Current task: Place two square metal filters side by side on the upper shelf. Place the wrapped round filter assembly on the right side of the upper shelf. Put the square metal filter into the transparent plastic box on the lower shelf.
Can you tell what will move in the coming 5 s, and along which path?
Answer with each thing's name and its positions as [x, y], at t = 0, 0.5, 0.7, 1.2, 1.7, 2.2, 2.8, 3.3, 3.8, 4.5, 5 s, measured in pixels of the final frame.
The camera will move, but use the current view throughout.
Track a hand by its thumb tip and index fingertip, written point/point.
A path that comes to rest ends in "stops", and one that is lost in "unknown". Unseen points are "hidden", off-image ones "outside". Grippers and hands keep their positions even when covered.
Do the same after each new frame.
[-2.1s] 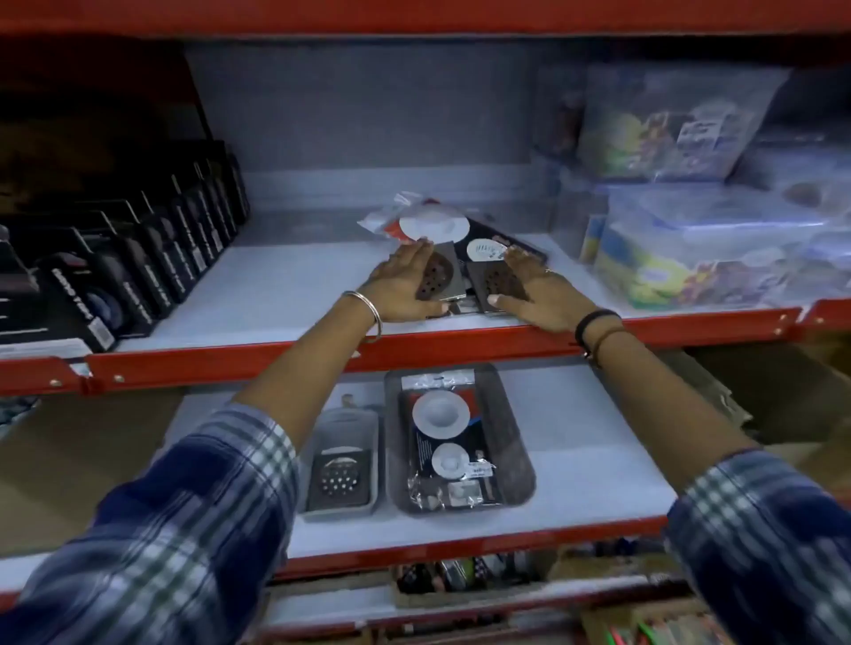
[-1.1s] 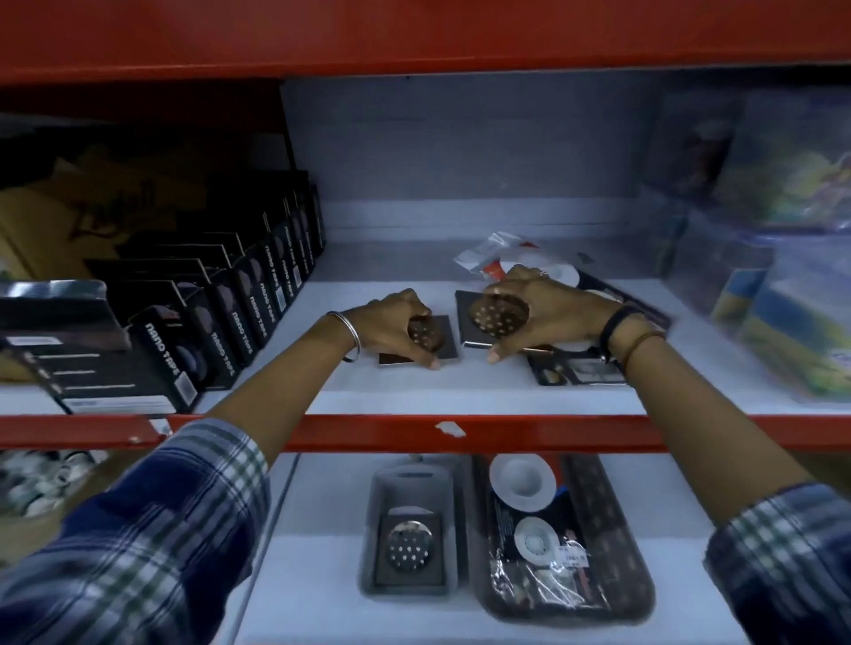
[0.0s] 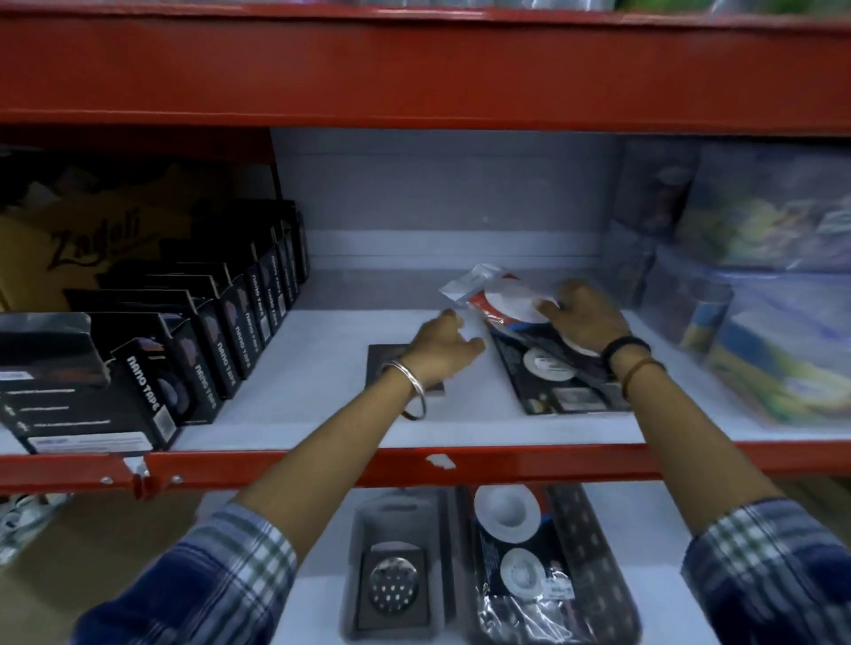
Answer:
square metal drain filter: [394, 364] [394, 364] [394, 364] [394, 364] [394, 364] [403, 370] [407, 348] [408, 600] [390, 564] [373, 586] [373, 586]
wrapped round filter pack: [539, 323] [540, 324] [536, 340] [543, 353] [554, 355] stops
left hand: [486, 337]/[466, 325] [503, 318]/[503, 323] [515, 344]/[498, 331] [504, 356]/[475, 329] [467, 326]/[440, 290] [335, 412]/[318, 362] [323, 408]/[306, 351] [320, 407]/[296, 348] [315, 407]/[296, 349] stops
right hand: [535, 302]/[549, 298] [579, 320]/[611, 333] [578, 346]/[602, 351] [588, 368]/[623, 371] [579, 351]/[592, 322] [404, 406]/[414, 376] [396, 389]/[402, 341] outside/[383, 574] [380, 610]/[392, 532] [406, 428]/[407, 372] [383, 396]/[403, 362]

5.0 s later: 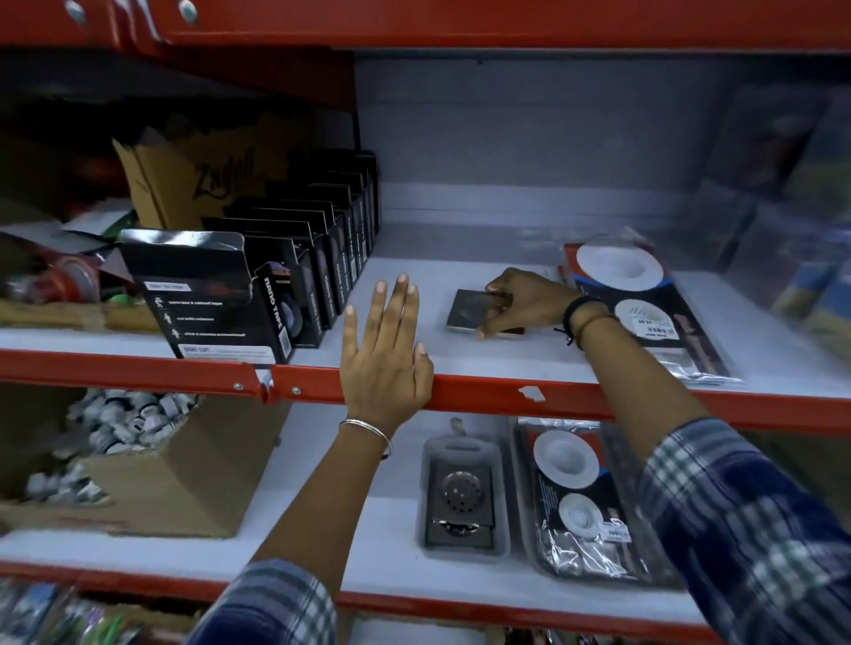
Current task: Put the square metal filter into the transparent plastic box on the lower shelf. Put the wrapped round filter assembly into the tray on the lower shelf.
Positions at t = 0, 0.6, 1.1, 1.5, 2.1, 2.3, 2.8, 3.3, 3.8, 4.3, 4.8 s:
square metal drain filter: [481, 313] [471, 490] [455, 515] [463, 515] stops
wrapped round filter pack: [640, 307] [640, 307] [640, 307] [640, 307] [632, 308] [625, 304] [677, 333] [640, 540] [581, 493] [593, 516] [594, 530]
left hand: [416, 341]/[402, 282] [416, 341]/[403, 283] [417, 343]/[404, 286] [426, 346]/[426, 295] [610, 298]/[575, 294] [609, 300]/[574, 302] [653, 356]/[646, 375] outside/[622, 613] [571, 506]/[547, 504] [586, 522]/[564, 510] [611, 313]/[559, 314]
right hand: [473, 334]/[488, 307] [468, 543]/[464, 463] [448, 541]/[452, 482] [499, 478]/[511, 451] [691, 322]/[714, 306] [681, 304]/[698, 309] [808, 363]/[795, 354] [754, 615]/[747, 575] [658, 519]/[660, 509] [674, 530]/[696, 524] [674, 337]/[700, 328]

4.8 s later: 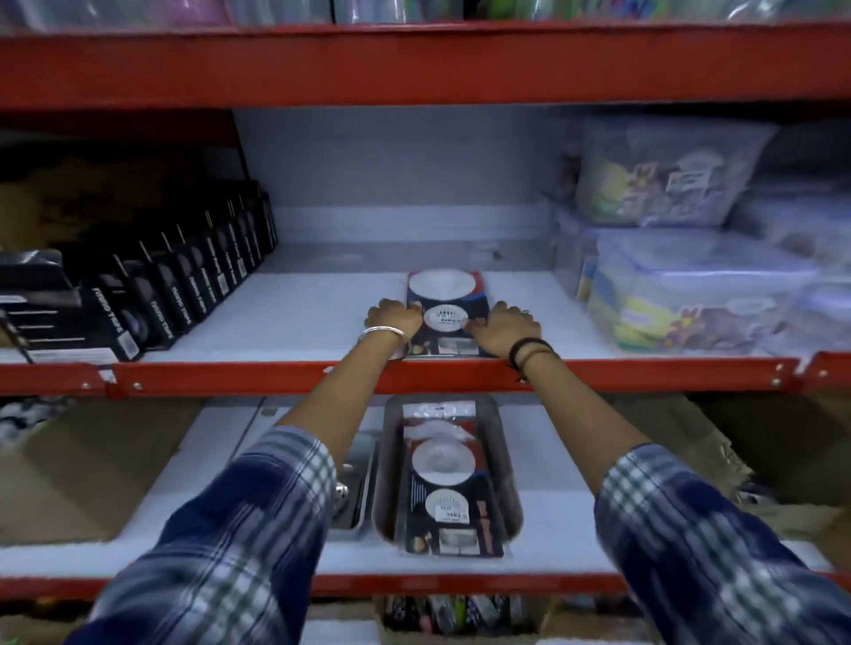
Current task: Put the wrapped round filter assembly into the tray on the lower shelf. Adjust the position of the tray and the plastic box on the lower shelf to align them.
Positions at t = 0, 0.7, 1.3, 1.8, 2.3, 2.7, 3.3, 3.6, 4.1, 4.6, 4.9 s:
square metal drain filter: [342, 496] [342, 496] [342, 496] [337, 486] [341, 510] [348, 502] [352, 510] [347, 506] [336, 503] stops
wrapped round filter pack: [447, 313] [441, 417] [447, 491] [445, 485] [449, 482] [449, 482] [449, 482] [449, 482] [451, 488] [444, 470] [447, 473]
small transparent plastic box: [350, 484] [350, 484] [350, 484] [350, 484] [350, 484] [350, 484] [350, 484] [350, 484] [350, 484] [350, 484] [334, 478]
left hand: [416, 304]/[385, 309] [395, 448]/[392, 454] [411, 520]/[406, 499] [344, 496]/[348, 477] [322, 502]/[337, 464] [328, 491]/[337, 459] [313, 526]/[335, 457] [311, 525]/[333, 456] [434, 497]/[409, 474] [417, 483]/[399, 449] [352, 508]/[340, 494]
right hand: [464, 321]/[498, 314] [500, 417]/[509, 421] [492, 500]/[499, 493] [441, 456]/[450, 438] [341, 477]/[342, 450] [341, 475]/[344, 453] [340, 526]/[348, 460] [339, 517]/[352, 464] [452, 464]/[488, 489] [461, 463]/[486, 467] [418, 517]/[426, 519]

